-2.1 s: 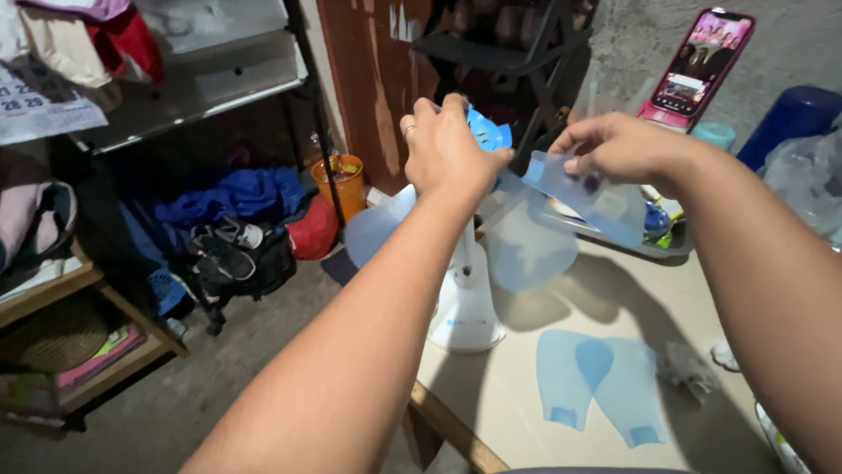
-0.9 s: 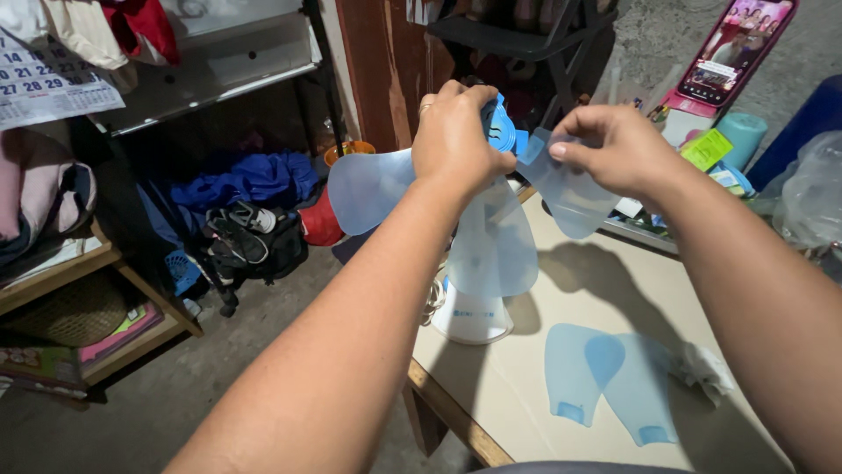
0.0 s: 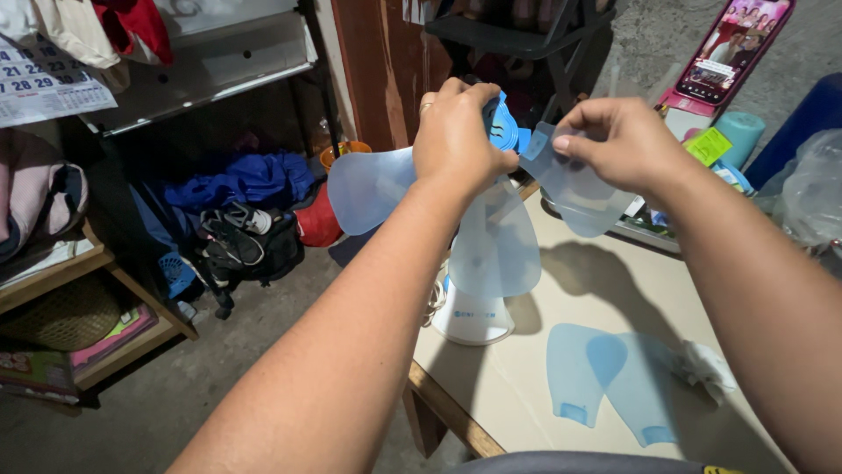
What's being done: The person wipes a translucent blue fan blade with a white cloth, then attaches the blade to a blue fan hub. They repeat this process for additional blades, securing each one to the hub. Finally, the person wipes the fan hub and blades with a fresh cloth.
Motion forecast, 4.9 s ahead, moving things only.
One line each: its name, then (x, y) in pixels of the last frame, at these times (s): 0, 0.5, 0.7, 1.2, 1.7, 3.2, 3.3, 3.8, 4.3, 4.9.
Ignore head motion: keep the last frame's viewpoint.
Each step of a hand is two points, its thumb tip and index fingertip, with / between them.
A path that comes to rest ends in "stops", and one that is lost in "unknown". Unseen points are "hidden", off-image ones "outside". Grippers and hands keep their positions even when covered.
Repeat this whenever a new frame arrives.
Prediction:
desk fan with blue hub: (495, 158) (495, 154) (495, 154) (491, 147) (486, 155) (491, 151) (491, 151) (491, 151) (491, 151) (482, 145)
translucent blue fan blade: (579, 184) (593, 167) (592, 167) (583, 159) (582, 119) (593, 132) stops
translucent blue fan blade: (583, 370) (583, 370) (583, 370) (583, 370) (583, 370) (586, 365) (596, 364) (681, 236) (594, 27) (523, 23)
left hand: (506, 164)/(496, 92) (507, 157)/(498, 94) (507, 158)/(496, 95) (509, 154)/(490, 91) (476, 106)/(465, 82) (552, 345)/(529, 325) (566, 336)/(551, 321) (648, 193)/(631, 198) (553, 64)/(553, 71) (539, 147)/(466, 93)
right hand: (557, 145)/(555, 144) (552, 131)/(550, 129) (547, 132)/(544, 131) (534, 124)/(534, 126) (601, 86)/(610, 47) (586, 312)/(583, 304) (591, 304)/(588, 296) (670, 179)/(658, 178) outside/(652, 7) (525, 42)/(522, 34)

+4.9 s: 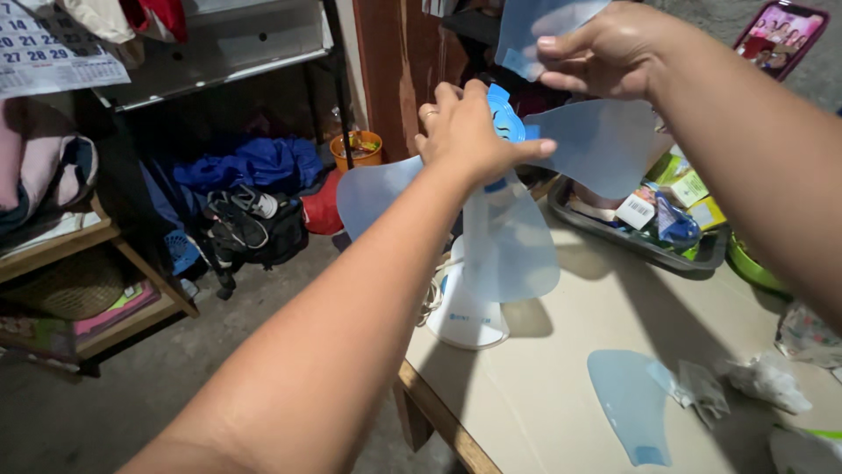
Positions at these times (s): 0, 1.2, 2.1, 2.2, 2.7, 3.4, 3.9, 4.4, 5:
translucent blue fan blade: (599, 145) (586, 194) (583, 193) (584, 191) (591, 186) (590, 196) stops
translucent blue fan blade: (542, 26) (572, 50) (556, 52) (559, 49) (566, 53) (583, 64) stops
translucent blue fan blade: (629, 400) (629, 400) (629, 400) (629, 400) (629, 400) (629, 400) (629, 400) (657, 365) (688, 147)
left hand: (549, 153)/(480, 92) (511, 178)/(496, 100) (511, 172)/(490, 99) (513, 170)/(491, 101) (516, 175)/(495, 94) (589, 213)/(593, 202) (595, 325)/(586, 320) (616, 343)/(620, 356) (640, 97)/(625, 115)
right hand: (544, 44)/(541, 36) (549, 83)/(551, 82) (533, 101)/(532, 101) (530, 100)/(531, 99) (542, 118)/(540, 144) (590, 181)/(588, 197) (609, 342)/(599, 323) (622, 302)/(619, 304) (696, 66)/(688, 78)

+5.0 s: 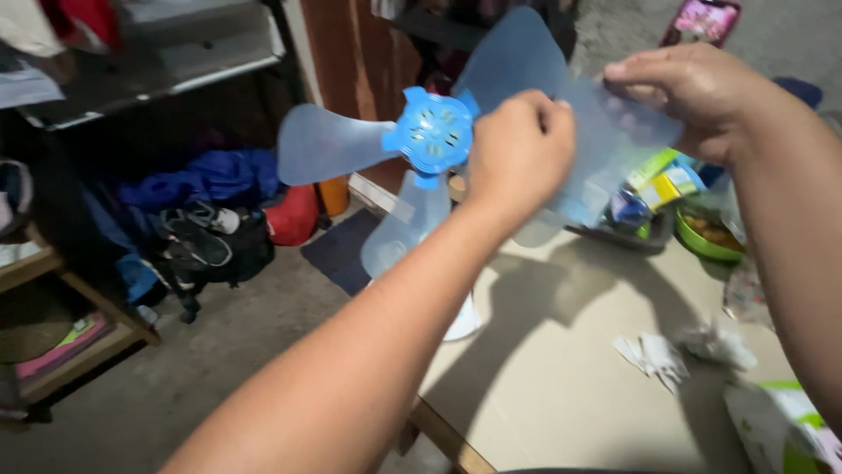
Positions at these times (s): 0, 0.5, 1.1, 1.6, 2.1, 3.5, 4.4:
translucent blue fan blade: (529, 195) (529, 195) (529, 195) (530, 178) (526, 194) hidden (557, 190)
translucent blue fan blade: (513, 59) (513, 59) (513, 59) (486, 68) (504, 75) (530, 72) (530, 72)
translucent blue fan blade: (608, 145) (408, 2) (400, 23) (383, 47) (389, 51) (414, 51) (414, 51)
left hand: (565, 102)/(556, 118) (365, 36)/(367, 47) (436, 130)/(408, 116) (458, 156)/(413, 142) (458, 162)/(413, 136) (485, 195)/(473, 125) (601, 359)/(620, 343)
right hand: (613, 70)/(608, 82) outside (428, 30)/(426, 20) (411, 51)/(407, 38) (418, 57)/(419, 45) (484, 186)/(477, 127) (678, 380)/(651, 347)

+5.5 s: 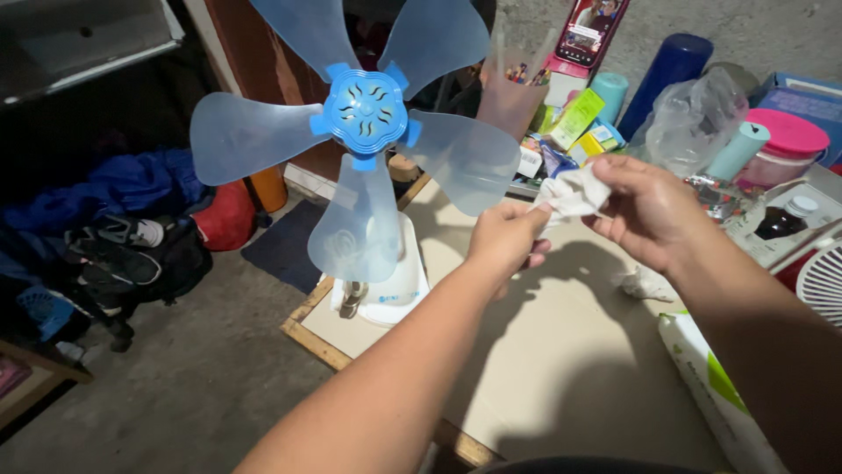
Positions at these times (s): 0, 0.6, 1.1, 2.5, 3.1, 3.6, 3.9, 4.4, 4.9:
crumpled used white wipe: (572, 195) (661, 273) stops
green and white wet wipes pack: (717, 392) (717, 392) (721, 383) (608, 343) (569, 329) (571, 325) (573, 331) (599, 336) (566, 340)
left hand: (546, 208)/(546, 222) (552, 267)/(549, 255) (525, 332)/(523, 329) (520, 325)/(513, 264) (476, 308)/(471, 288) (515, 348)/(468, 280) (523, 363)/(464, 280) (541, 354)/(465, 279) (534, 361)/(464, 282)
right hand: (605, 168)/(597, 168) (644, 241)/(646, 230) (608, 347)/(596, 323) (560, 380)/(569, 357) (523, 350)/(509, 298) (512, 321)/(485, 303) (515, 318)/(512, 315) (547, 310)/(540, 307) (520, 325)/(526, 322)

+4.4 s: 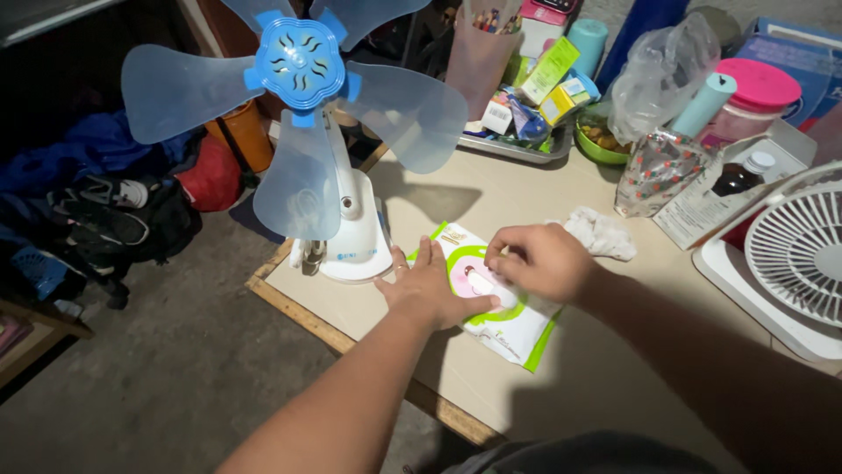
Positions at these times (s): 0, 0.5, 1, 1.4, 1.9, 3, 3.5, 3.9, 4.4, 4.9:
fresh white wipe: hidden hidden hidden hidden (491, 265) (506, 263) (575, 201) (561, 213) (547, 271) (548, 275)
left hand: (498, 312)/(431, 240) (493, 319)/(430, 243) (498, 314)/(461, 238) (496, 317)/(458, 239) (503, 305)/(451, 231) (507, 312)/(457, 236) (516, 313)/(459, 232) (497, 265)/(481, 206) (522, 338)/(532, 298) (502, 309)/(472, 260)
right hand: (505, 270)/(500, 267) (482, 284)/(490, 282) (483, 279)/(486, 277) (481, 276)/(486, 276) (513, 256)/(508, 267) (525, 239)/(523, 245) (574, 156)/(564, 170) (635, 145)/(545, 179) (560, 243)/(534, 247) (558, 247)/(537, 253)

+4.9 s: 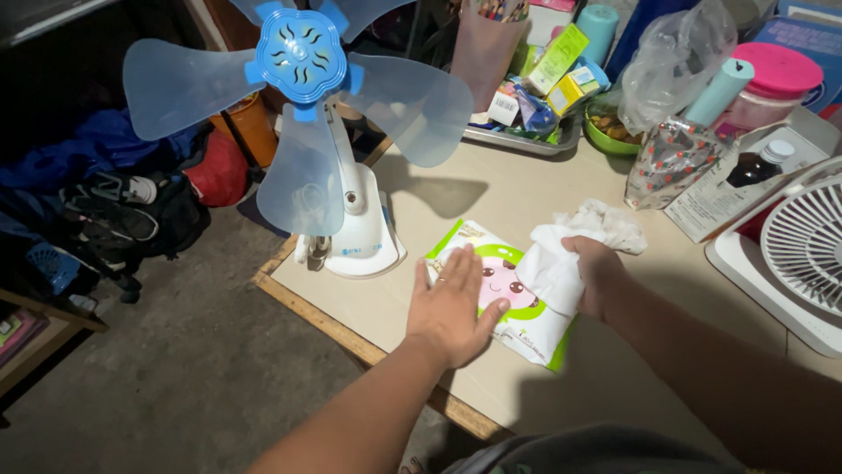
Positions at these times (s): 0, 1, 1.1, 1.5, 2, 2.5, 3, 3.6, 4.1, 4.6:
desk fan with blue hub: (305, 82) (305, 82) (305, 82) (305, 82) (305, 82) (305, 82) (305, 82) (351, 92) (349, 98) (341, 104)
green and white wet wipes pack: (504, 292) (565, 299) stops
fresh white wipe: (553, 269) (550, 173) (543, 168) (450, 173) (361, 140) (446, 39) (516, 53) outside outside outside
left hand: (504, 303)/(475, 254) (514, 119)/(517, 149) (499, 117)/(498, 148) (413, 122)/(394, 120) (292, 81)/(262, 73) (186, 101)/(225, 128) (283, 139)/(288, 158) outside (327, 29)/(335, 21) (321, 28)/(329, 18)
right hand: (563, 241)/(542, 246) (562, 128)/(541, 135) (552, 123)/(530, 129) (434, 143)/(418, 142) (345, 132)/(318, 115) (438, 14)/(426, 1) (525, 41)/(553, 12) outside (362, 6)/outside (357, 13)/outside

